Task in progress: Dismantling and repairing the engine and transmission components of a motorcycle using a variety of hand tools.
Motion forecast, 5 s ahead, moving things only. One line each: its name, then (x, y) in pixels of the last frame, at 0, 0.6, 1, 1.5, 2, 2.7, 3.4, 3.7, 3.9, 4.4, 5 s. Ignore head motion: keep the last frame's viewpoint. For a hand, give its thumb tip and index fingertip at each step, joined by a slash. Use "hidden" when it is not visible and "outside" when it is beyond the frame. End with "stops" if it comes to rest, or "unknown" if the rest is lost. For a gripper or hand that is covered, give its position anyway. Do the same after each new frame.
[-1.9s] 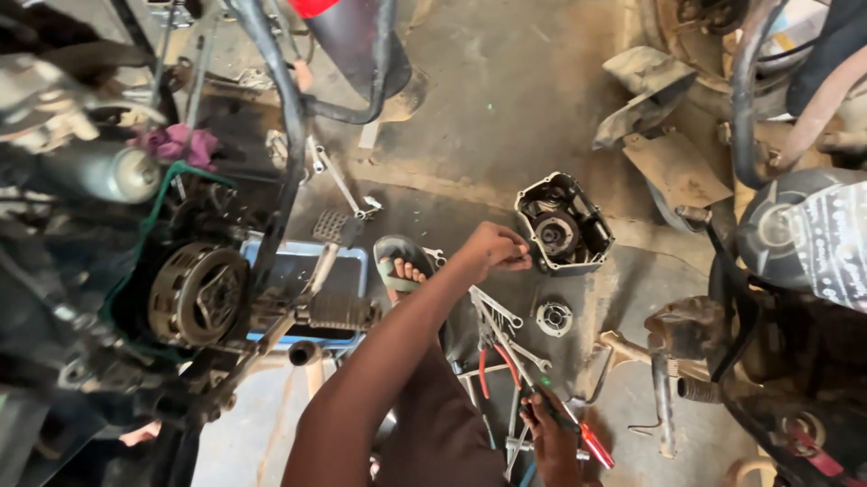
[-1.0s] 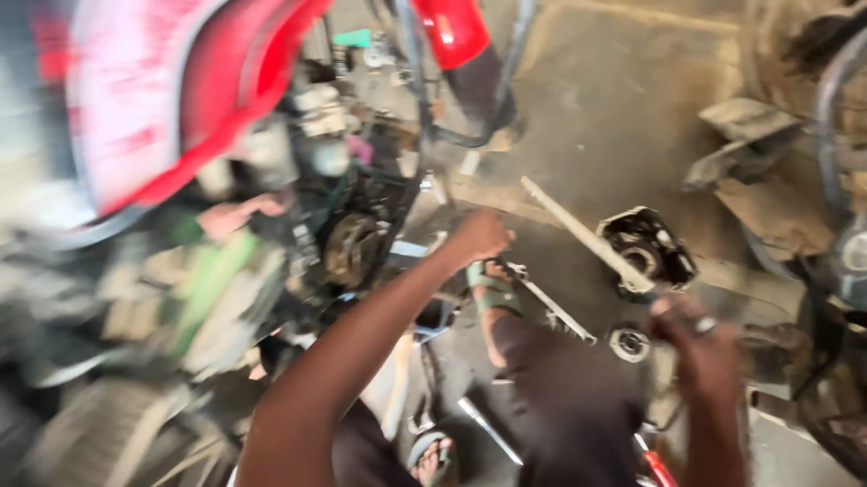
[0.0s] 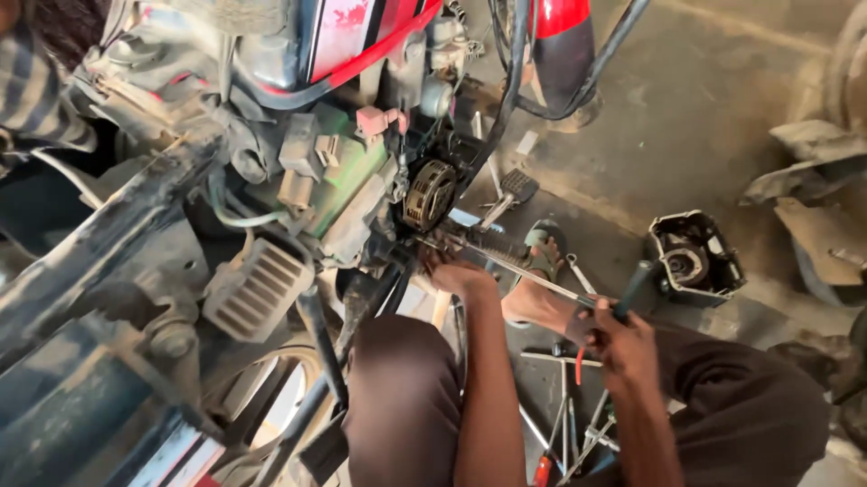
T-handle socket wrench with dark green grip: (545, 283) (519, 282) (518, 279) (516, 285) (519, 274) (512, 267) (498, 268) (502, 248) (504, 262) (506, 285) (514, 293)
left hand: (432, 256)/(427, 243) (437, 248)/(423, 245) (439, 247)/(428, 243) (440, 249)/(425, 239) (439, 248)/(425, 245) (625, 231)/(607, 240) (577, 256)/(575, 271) (537, 276)/(541, 290) (510, 274)/(509, 280) (507, 273)/(521, 279) (494, 273)/(510, 278)
right hand: (602, 301)/(594, 300) (570, 299)/(561, 301) (566, 297)/(553, 308) (558, 302)/(547, 326) (563, 290)/(555, 305) (569, 276)/(561, 286) (574, 250)/(570, 265) (563, 245)/(567, 256) (534, 281)/(545, 272) (578, 326)/(573, 317) (588, 346)/(585, 340)

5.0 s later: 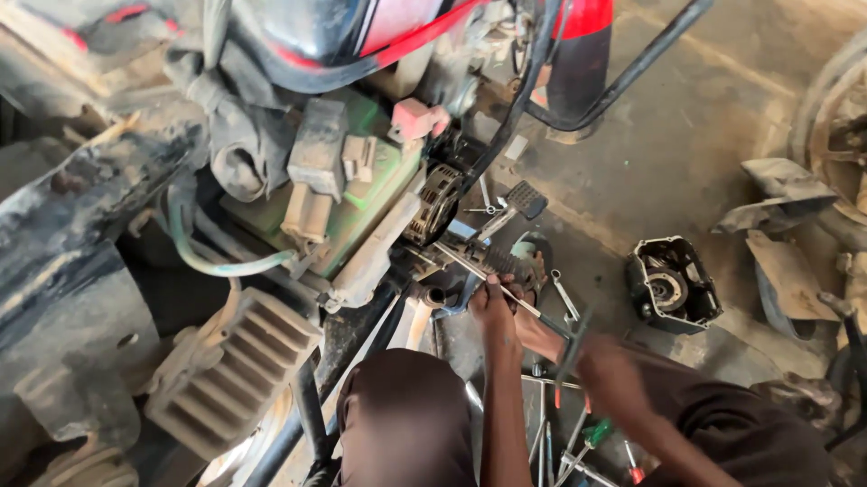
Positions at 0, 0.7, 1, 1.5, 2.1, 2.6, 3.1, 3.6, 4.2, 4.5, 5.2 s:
left hand: (492, 273)/(509, 279) (482, 270)/(499, 272) (480, 270)/(491, 271) (509, 275)/(516, 285) (506, 277)/(519, 285) (490, 271)/(506, 275) (481, 268)/(490, 268) (476, 270)/(488, 269) (485, 272)/(495, 272) (525, 290)/(531, 295) (507, 276)/(517, 280)
right hand: (586, 360)/(583, 353) (585, 380)/(579, 368) (576, 387)/(567, 359) (575, 354)/(563, 326) (595, 347)/(591, 336) (577, 382)/(581, 377) (594, 357)/(587, 355) (603, 352)/(588, 329) (570, 357)/(560, 322) (617, 328)/(629, 294) (639, 345)/(638, 318)

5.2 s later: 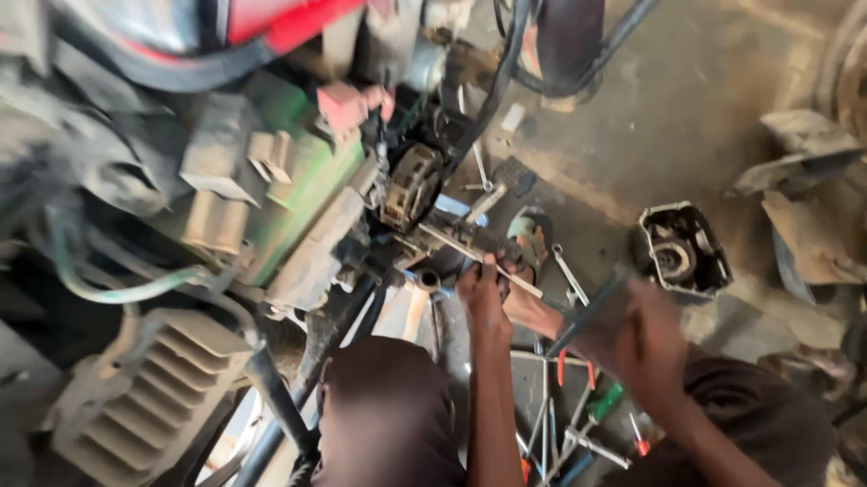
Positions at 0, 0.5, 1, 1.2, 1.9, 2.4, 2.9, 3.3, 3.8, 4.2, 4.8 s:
T-handle socket wrench with dark green grip: (511, 277) (503, 274) (505, 281) (503, 280) (512, 296) (500, 287) (506, 291) (508, 291) (509, 305) (514, 300) (510, 297)
small curved black metal cover plate: hidden hidden hidden hidden hidden hidden (436, 179) (446, 170) (484, 167) (543, 139) (524, 155)
left hand: (490, 255)/(502, 258) (480, 251)/(487, 257) (471, 250)/(490, 256) (472, 251)/(492, 257) (486, 266)/(507, 273) (491, 272)/(509, 283) (497, 278)/(517, 278) (499, 276)/(520, 289) (487, 282)/(506, 291) (480, 283)/(498, 286) (490, 281)/(508, 286)
right hand: (630, 316)/(627, 288) (611, 308)/(601, 315) (598, 321)/(596, 304) (593, 321)/(592, 304) (606, 258)/(611, 248) (435, 184)/(430, 181) (437, 167)/(433, 183) (458, 154)/(455, 164) (518, 153)/(511, 166) (579, 131)/(567, 139) (534, 160)/(530, 168)

